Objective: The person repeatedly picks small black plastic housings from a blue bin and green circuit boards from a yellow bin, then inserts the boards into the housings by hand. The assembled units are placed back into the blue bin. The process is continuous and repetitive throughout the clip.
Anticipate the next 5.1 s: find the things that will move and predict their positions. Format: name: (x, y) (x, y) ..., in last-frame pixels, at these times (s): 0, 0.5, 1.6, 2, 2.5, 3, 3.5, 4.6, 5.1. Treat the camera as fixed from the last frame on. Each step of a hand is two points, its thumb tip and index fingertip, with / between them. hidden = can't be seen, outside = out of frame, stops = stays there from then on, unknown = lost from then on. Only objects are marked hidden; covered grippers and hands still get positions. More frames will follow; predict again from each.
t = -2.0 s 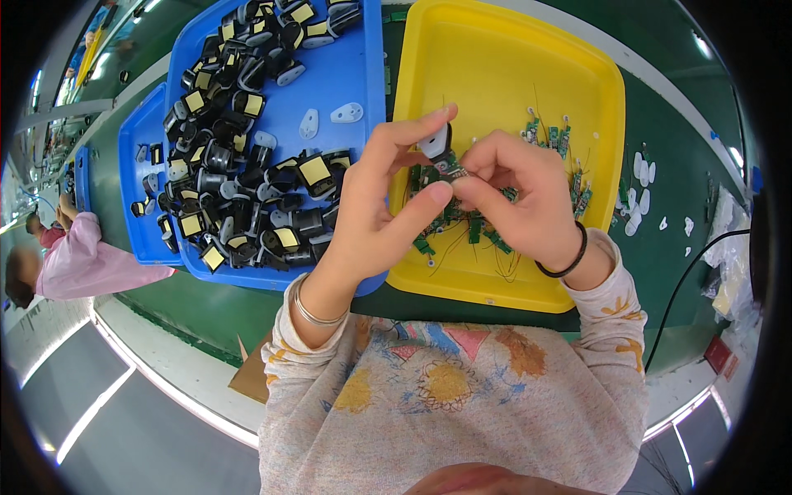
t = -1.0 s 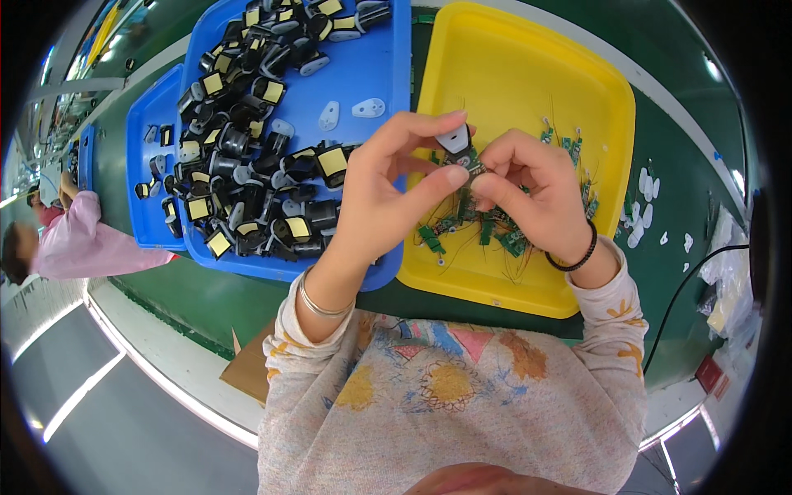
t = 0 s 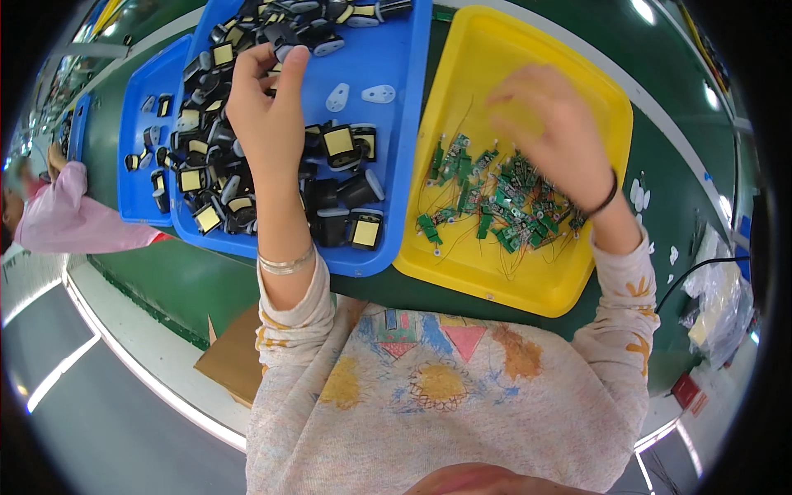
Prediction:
black plastic housing with grey cap: (283, 52) (426, 87) (467, 121) (466, 120) (473, 136) (476, 129) (468, 136) (463, 140) (467, 134)
green circuit board with wires: hidden (473, 144) (487, 155) (483, 158) (477, 167) (481, 162) (475, 170) (489, 154) (469, 162)
left hand: (302, 50)/(287, 52) (428, 122)/(418, 95) (462, 157)/(456, 131) (459, 156)/(455, 132) (454, 154)/(466, 135) (458, 150)/(467, 134) (456, 154)/(463, 135) (469, 163)/(457, 116) (471, 173)/(476, 111)
right hand: (499, 118)/(506, 102) (467, 156)/(479, 145) (494, 162)/(504, 151) (491, 170)/(502, 157) (484, 176)/(496, 163) (486, 173)/(495, 164) (480, 180)/(490, 168) (498, 159)/(493, 151) (477, 176)/(490, 170)

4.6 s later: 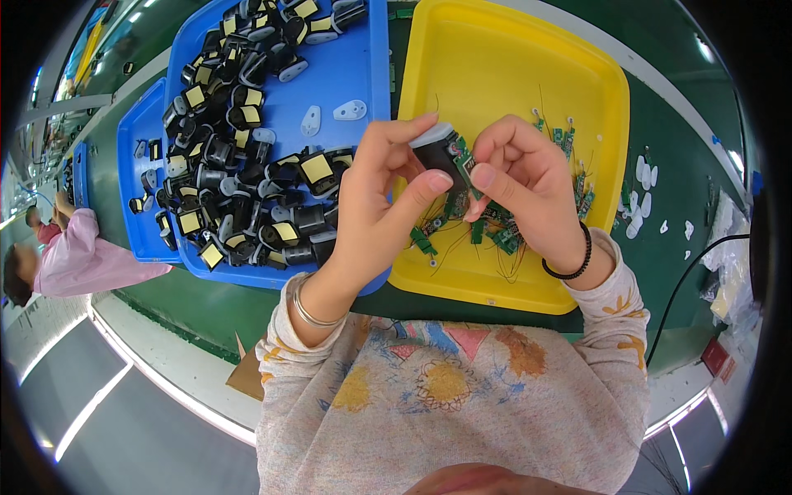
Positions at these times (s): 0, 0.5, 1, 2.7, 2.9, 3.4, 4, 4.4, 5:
green circuit board with wires: (465, 166) (446, 176) (449, 180) hidden hidden hidden hidden hidden hidden
black plastic housing with grey cap: hidden hidden hidden (398, 99) (404, 100) (465, 133) (461, 140) (431, 117) (440, 126)
green circuit board with wires: hidden hidden hidden (482, 130) (507, 125) (515, 140) (535, 177) (483, 129) (478, 158)
left hand: (447, 177)/(428, 126) (449, 188)/(445, 120) (435, 189)/(440, 126) (410, 138)/(392, 114) (414, 135)/(404, 114) (461, 172)/(451, 144) (466, 192)/(447, 150) (443, 159)/(422, 129) (453, 173)/(429, 137)
right hand: (474, 171)/(471, 160) (458, 188)/(471, 180) (461, 192)/(470, 183) (484, 154)/(483, 139) (506, 148)/(492, 120) (494, 159)/(487, 129) (493, 181)/(501, 169) (497, 141)/(477, 117) (497, 169)/(493, 155)

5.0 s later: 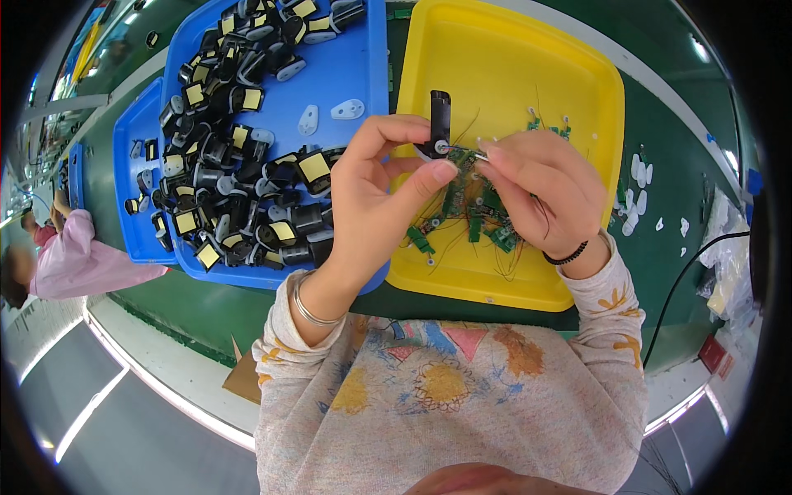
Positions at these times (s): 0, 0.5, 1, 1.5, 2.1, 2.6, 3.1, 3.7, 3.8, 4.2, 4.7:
black plastic housing with grey cap: (438, 124) (436, 123) (434, 140) (444, 140) (418, 141) (443, 156) (449, 159) (443, 151) (445, 149) outside outside
green circuit board with wires: (476, 155) (465, 164) (460, 182) (464, 177) (463, 164) (471, 165) (468, 178) (457, 178) (461, 176) outside outside
left hand: (451, 170)/(427, 135) (430, 158)/(425, 135) (424, 168)/(425, 146) (429, 165)/(434, 147) (422, 158)/(398, 119) (439, 161)/(427, 135) (451, 178)/(439, 131) (444, 184)/(445, 129) (447, 182)/(441, 129) (293, 98)/(273, 85) (274, 91)/(239, 75)
right hand: (495, 166)/(492, 152) (486, 173)/(480, 162) (467, 191)/(472, 169) (468, 186)/(473, 172) (476, 175)/(471, 160) (482, 170)/(477, 160) (474, 188)/(475, 187) (469, 191)/(478, 182) (470, 188)/(478, 179) outside outside

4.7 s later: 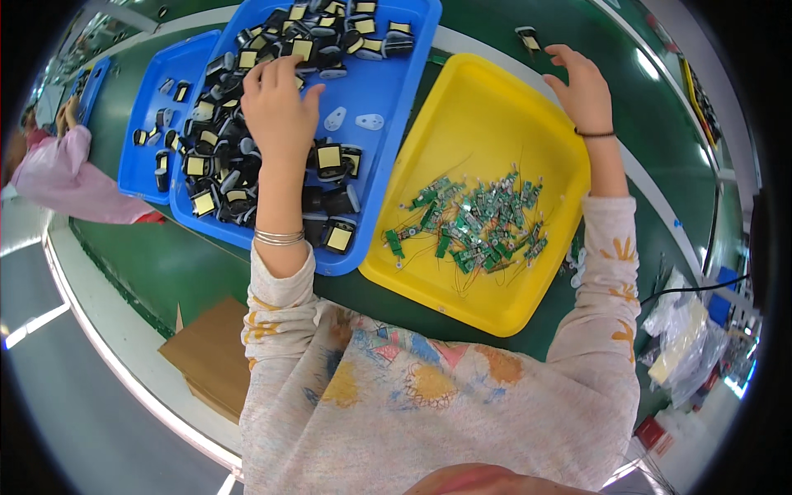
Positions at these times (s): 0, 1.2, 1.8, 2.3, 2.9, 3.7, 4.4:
black plastic housing with grey cap: hidden (453, 155) (452, 158) (454, 162) (448, 166) (424, 181) (434, 171)
green circuit board with wires: hidden (480, 184) (467, 190) (459, 194) (447, 196) (438, 198) (457, 192)
left hand: (319, 83)/(299, 58) (442, 190)/(445, 160) (447, 198)/(443, 166) (440, 193)/(442, 167) (437, 191)/(438, 167) (441, 217)/(414, 196) (430, 169)/(425, 139)
right hand: (545, 77)/(547, 55) (467, 191)/(481, 167) (466, 197)/(478, 186) (467, 205)/(470, 193) (453, 204)/(461, 194) (456, 211)/(457, 195) (460, 201)/(462, 189)

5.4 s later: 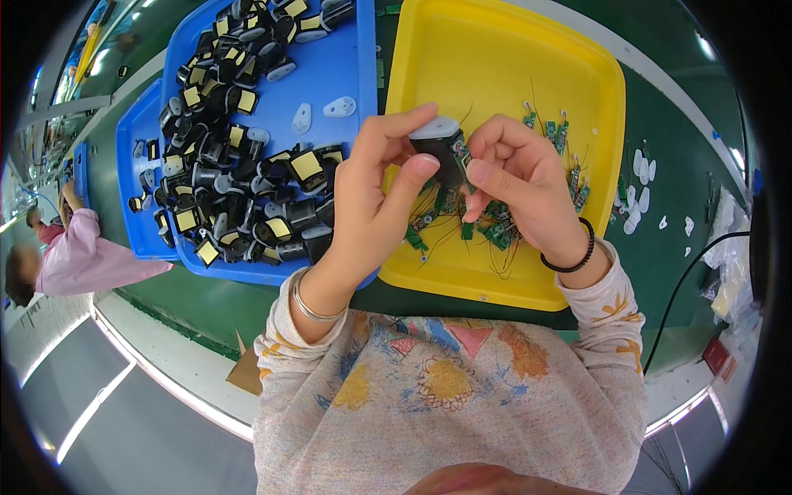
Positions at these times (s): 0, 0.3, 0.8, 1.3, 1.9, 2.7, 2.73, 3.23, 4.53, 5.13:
black plastic housing with grey cap: (439, 147) (445, 136) (440, 143) outside hidden hidden hidden hidden hidden hidden
green circuit board with wires: (463, 160) (455, 161) (453, 171) outside hidden hidden hidden hidden hidden hidden
black plastic housing with grey cap: hidden hidden hidden hidden hidden (417, 96) (418, 95) (454, 112) stops
green circuit board with wires: hidden hidden hidden hidden hidden (476, 144) (482, 140) (487, 119) (501, 144) (495, 157)
left hand: (429, 157)/(427, 114) (443, 171)/(443, 113) (438, 176)/(440, 115) (276, 85)/(249, 75) (319, 94)/(323, 77) (423, 119)/(417, 96) (420, 118)/(417, 97) (457, 152)/(459, 115) (446, 151)/(439, 113) (448, 158)/(442, 117)
right hand: (469, 169)/(469, 162) (461, 181)/(469, 170) (461, 184)/(471, 172) outside (508, 119)/(513, 107) (478, 170)/(487, 142) (481, 162)/(491, 135) (502, 117)/(463, 121) (486, 144)/(498, 136) (475, 152)/(491, 146)

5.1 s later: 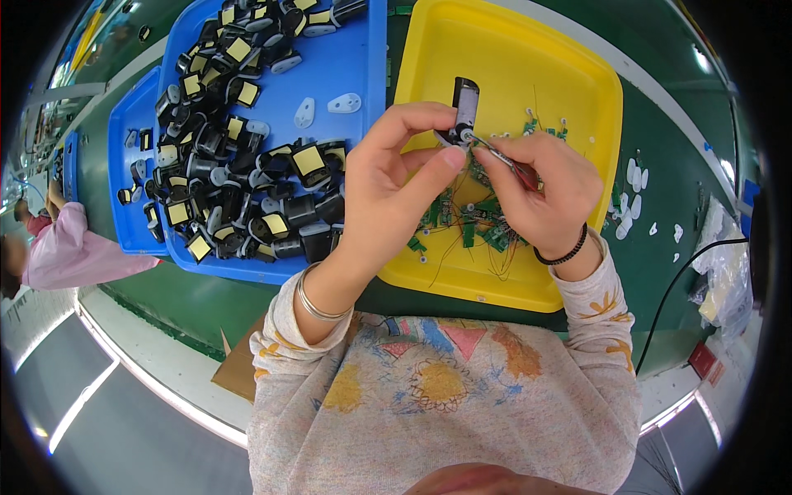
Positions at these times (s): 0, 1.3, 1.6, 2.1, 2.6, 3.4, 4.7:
black plastic housing with grey cap: (463, 111) (445, 141) (438, 147) (433, 146) (436, 129) (455, 142) (456, 137)
green circuit board with wires: (502, 160) (469, 166) (462, 172) (455, 166) (478, 159) (482, 154) (460, 167)
left hand: (457, 158)/(453, 118) (470, 182)/(428, 165) (467, 191)/(424, 177) (461, 189)/(422, 173) (449, 156)/(420, 112) (451, 147)/(437, 108) (450, 174)/(448, 117)
right hand: (482, 154)/(499, 148) (485, 178)/(480, 159) (482, 178)/(477, 159) (472, 176)/(465, 157) (485, 171)/(482, 154) (487, 162)/(487, 148) (470, 181)/(484, 177)

